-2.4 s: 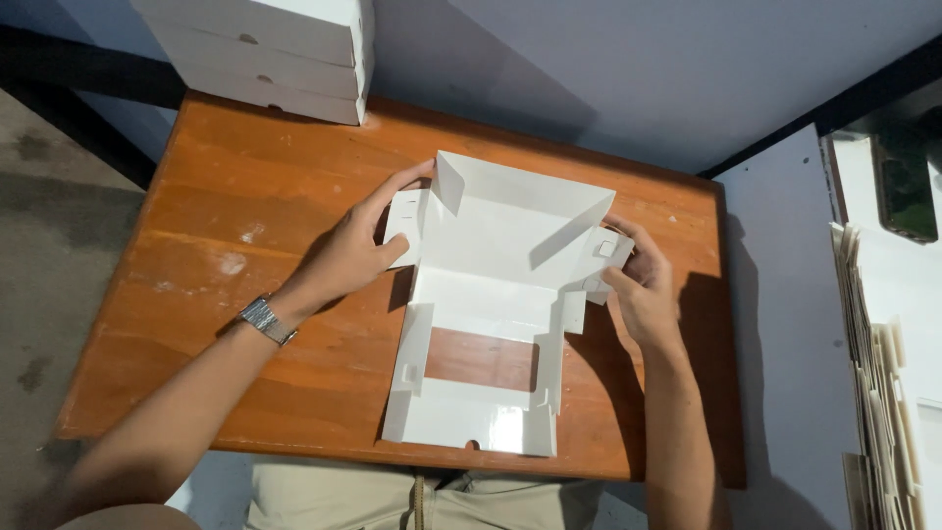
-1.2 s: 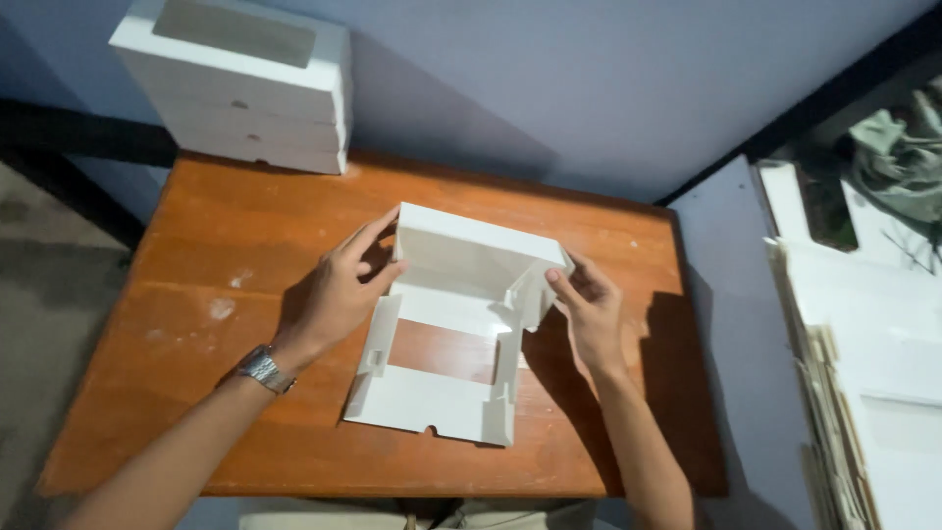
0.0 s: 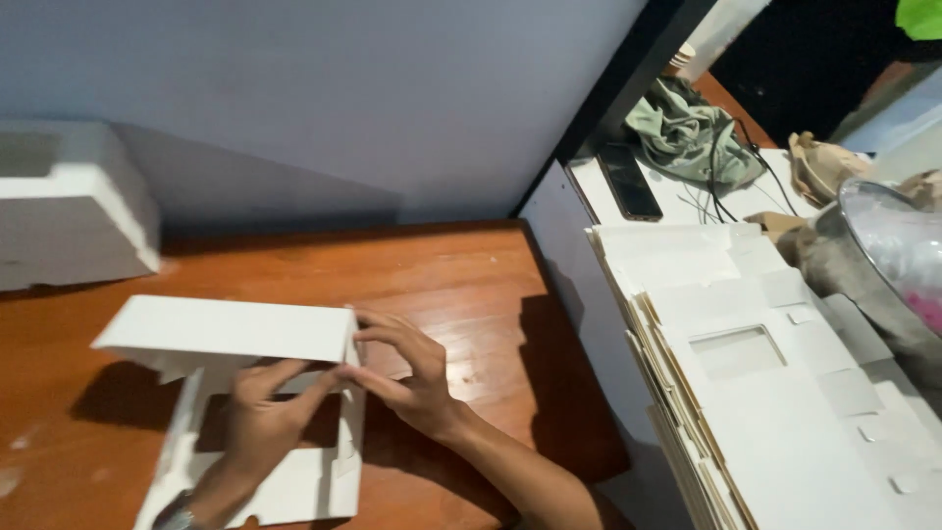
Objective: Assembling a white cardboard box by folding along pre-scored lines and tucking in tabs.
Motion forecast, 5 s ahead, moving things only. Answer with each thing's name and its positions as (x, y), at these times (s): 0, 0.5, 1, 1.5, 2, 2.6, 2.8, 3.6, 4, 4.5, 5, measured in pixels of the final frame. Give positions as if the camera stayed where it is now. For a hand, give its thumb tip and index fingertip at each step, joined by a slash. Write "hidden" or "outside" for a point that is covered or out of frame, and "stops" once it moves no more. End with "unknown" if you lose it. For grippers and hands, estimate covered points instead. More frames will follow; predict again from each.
white cardboard window box, partly folded: (243, 361) (224, 373) (232, 382) (221, 384) (216, 392) (220, 397) (215, 397) (215, 405) (212, 401) (227, 393) (223, 397)
left hand: (348, 376)/(341, 368) (337, 370)/(328, 364) (336, 379)/(335, 366) (344, 374)/(338, 368) (337, 360)/(347, 358) (338, 369)/(329, 391) (340, 361)/(305, 398) (345, 368)/(347, 362) (333, 359)/(332, 356) (348, 356)/(318, 392) (347, 353)/(341, 349)
right hand: (343, 370)/(357, 332) (358, 364)/(347, 348) (360, 365)/(363, 361) (353, 360)/(351, 361) (361, 352)/(362, 350) (346, 381)/(352, 360) (340, 373)/(341, 357) (349, 360)/(349, 359) (339, 364)/(341, 354) (348, 348)/(351, 344) (351, 356)/(348, 353)

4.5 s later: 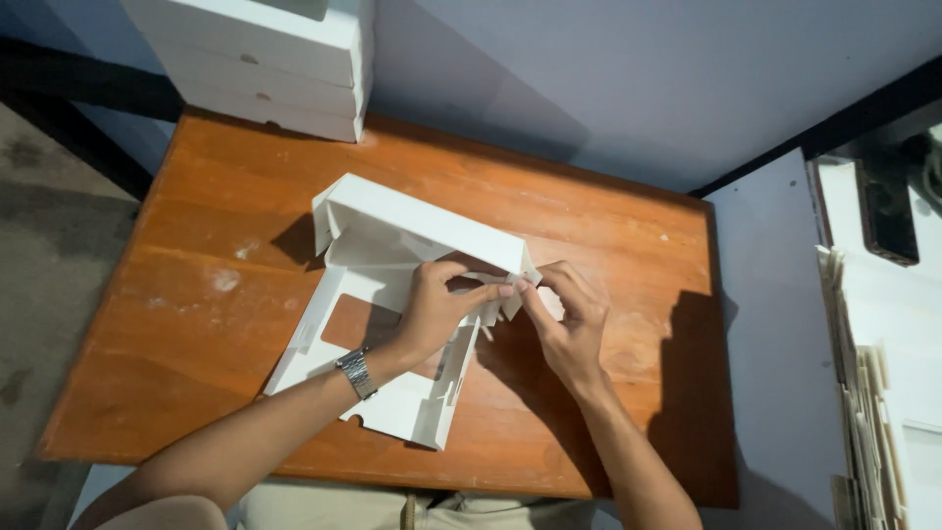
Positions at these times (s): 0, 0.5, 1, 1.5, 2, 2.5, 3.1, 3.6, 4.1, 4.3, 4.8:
white cardboard window box, partly folded: (400, 280) (401, 283) (398, 281) (393, 290) (400, 279) (394, 282) (525, 243) (527, 187) (473, 221) (478, 217) (487, 213)
left hand: (511, 286)/(473, 309) (514, 284)/(506, 278) (521, 288)/(517, 283) (509, 296)/(500, 267) (496, 289)/(498, 280) (503, 300)/(491, 280) (518, 345)/(523, 327) (456, 258)/(468, 256) (539, 356)/(542, 297) (551, 358)/(543, 326) (570, 390)/(557, 366)
right hand: (518, 280)/(521, 277) (521, 290)/(519, 286) (520, 289)/(518, 286) (517, 293)/(515, 292) (509, 297)/(508, 291) (531, 330)/(510, 286) (567, 359)/(599, 294) (631, 247)/(646, 222) (556, 271)/(548, 279) (567, 279)/(575, 290) (643, 341)/(619, 341)

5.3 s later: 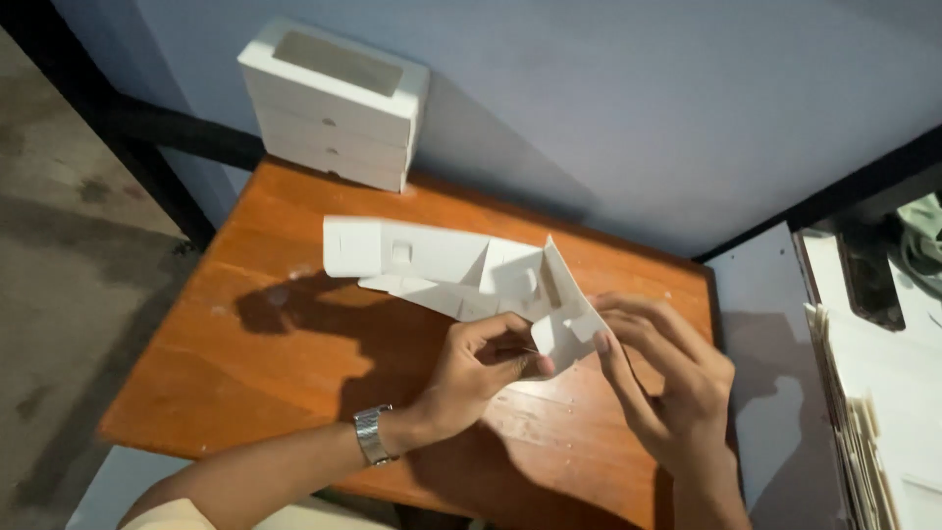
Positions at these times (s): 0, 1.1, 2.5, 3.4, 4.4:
white cardboard window box, partly folded: (478, 283) (462, 273) (477, 272) (484, 266) (440, 273)
left hand: (548, 362)/(543, 352) (554, 352)/(547, 359) (544, 376)/(543, 351) (537, 367)/(531, 372) (517, 373)/(510, 357)
right hand: (601, 332)/(590, 331) (577, 332)/(583, 343) (570, 348)/(586, 340) (572, 342)/(578, 356) (561, 357)/(560, 360)

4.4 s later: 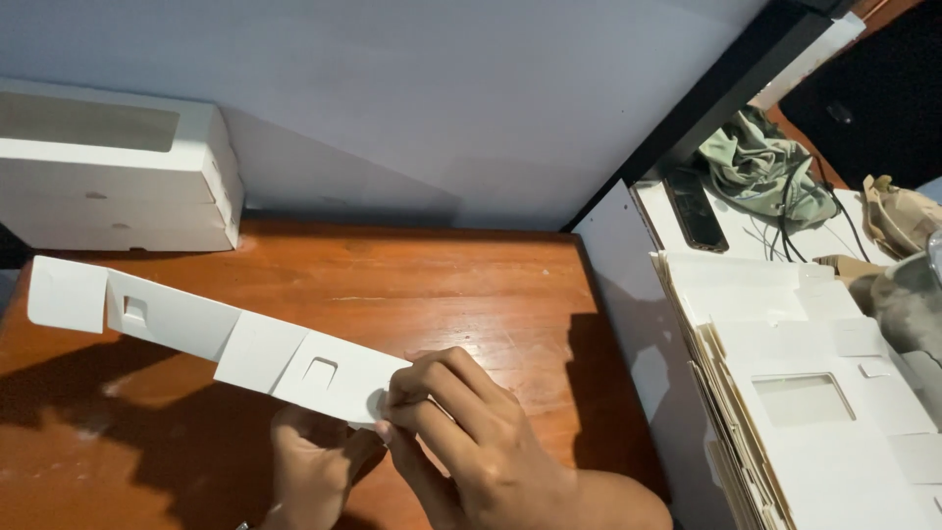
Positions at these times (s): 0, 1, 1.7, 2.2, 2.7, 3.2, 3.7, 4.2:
white cardboard window box, partly folded: (250, 353) (242, 355) (257, 324) (287, 339) (255, 366) (276, 348) stops
left hand: (394, 416)/(384, 402) (381, 384)/(381, 384) (292, 320)/(284, 367) (333, 317)/(328, 299) (320, 341)/(323, 312) (339, 346)/(339, 347) (354, 344)/(350, 365) (360, 347)/(341, 391)
right hand: (384, 425)/(391, 421) (406, 386)/(389, 380) (445, 347)/(406, 323) (389, 311)/(382, 298) (368, 348)/(372, 321) (360, 359)/(377, 335) (376, 355)/(387, 328) (394, 342)/(393, 334)

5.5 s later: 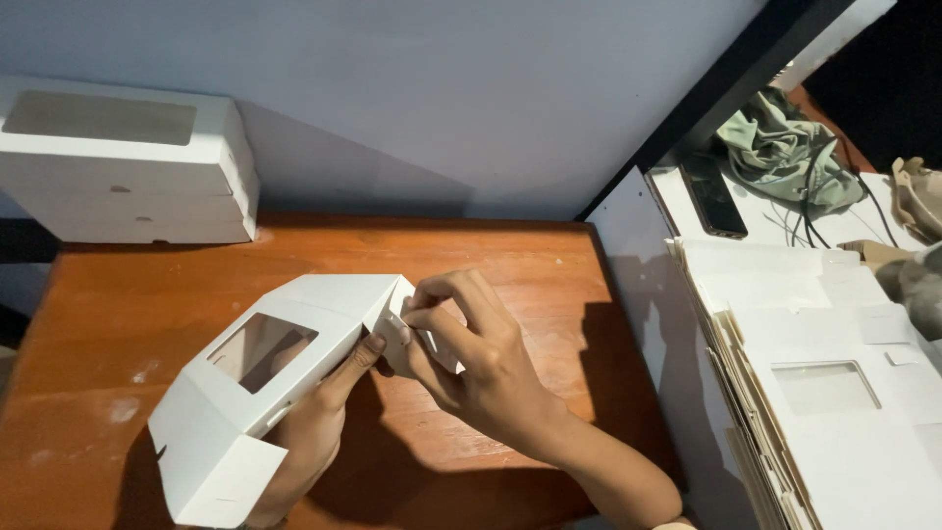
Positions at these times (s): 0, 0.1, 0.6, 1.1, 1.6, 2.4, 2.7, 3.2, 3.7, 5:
white cardboard window box, partly folded: (302, 336) (306, 334) (304, 332) (299, 332) (288, 336) (297, 327) (296, 337) (292, 331) (282, 342) (416, 339)
left hand: (385, 333)/(386, 348) (388, 332)/(387, 345) (391, 329)/(381, 317) (397, 330)/(392, 335) (369, 328)/(374, 358) (383, 326)/(387, 315) (390, 338)/(381, 334) (386, 324)/(381, 293) (374, 329)/(375, 312) (349, 327)/(347, 341)
right hand: (401, 331)/(414, 328) (402, 331)/(418, 329) (409, 330)/(415, 327) (413, 318)/(431, 323) (416, 307)/(425, 312) (405, 313)/(416, 316) (400, 321)/(416, 327) (397, 342)/(404, 330) (385, 353)/(393, 338) (508, 342)/(502, 268)

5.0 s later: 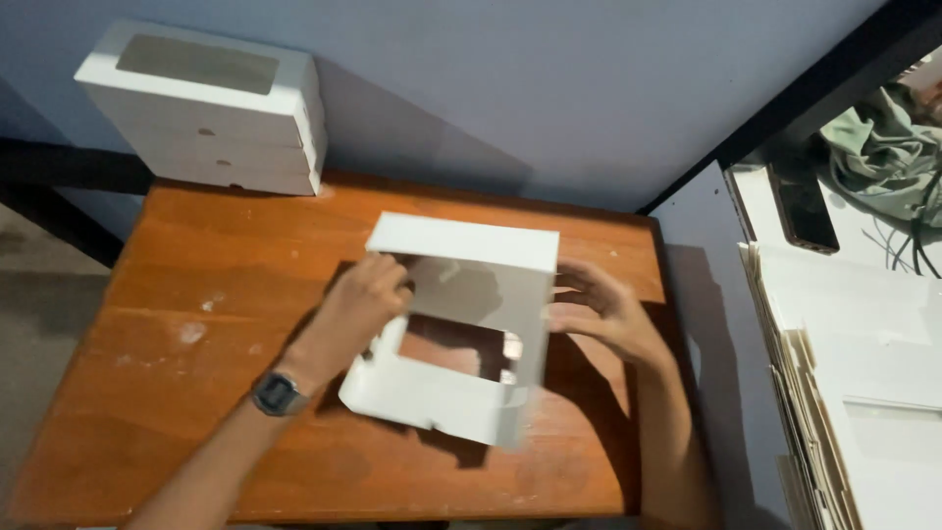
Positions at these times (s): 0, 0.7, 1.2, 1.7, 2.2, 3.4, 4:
white cardboard window box, partly folded: (456, 317) (411, 289) (406, 300) (406, 295) (407, 301) (396, 282) (397, 288)
left hand: (394, 296)/(390, 309) (467, 327)/(472, 311) (481, 330)/(470, 323) (499, 350)/(475, 312) (488, 315)/(467, 317) (477, 323)/(471, 319) (468, 328)/(461, 318)
right hand: (547, 333)/(551, 257) (481, 320)/(495, 264) (485, 322)/(496, 281) (488, 320)/(500, 289) (491, 314)/(496, 313) (483, 319)/(480, 314) (487, 320)/(492, 315)

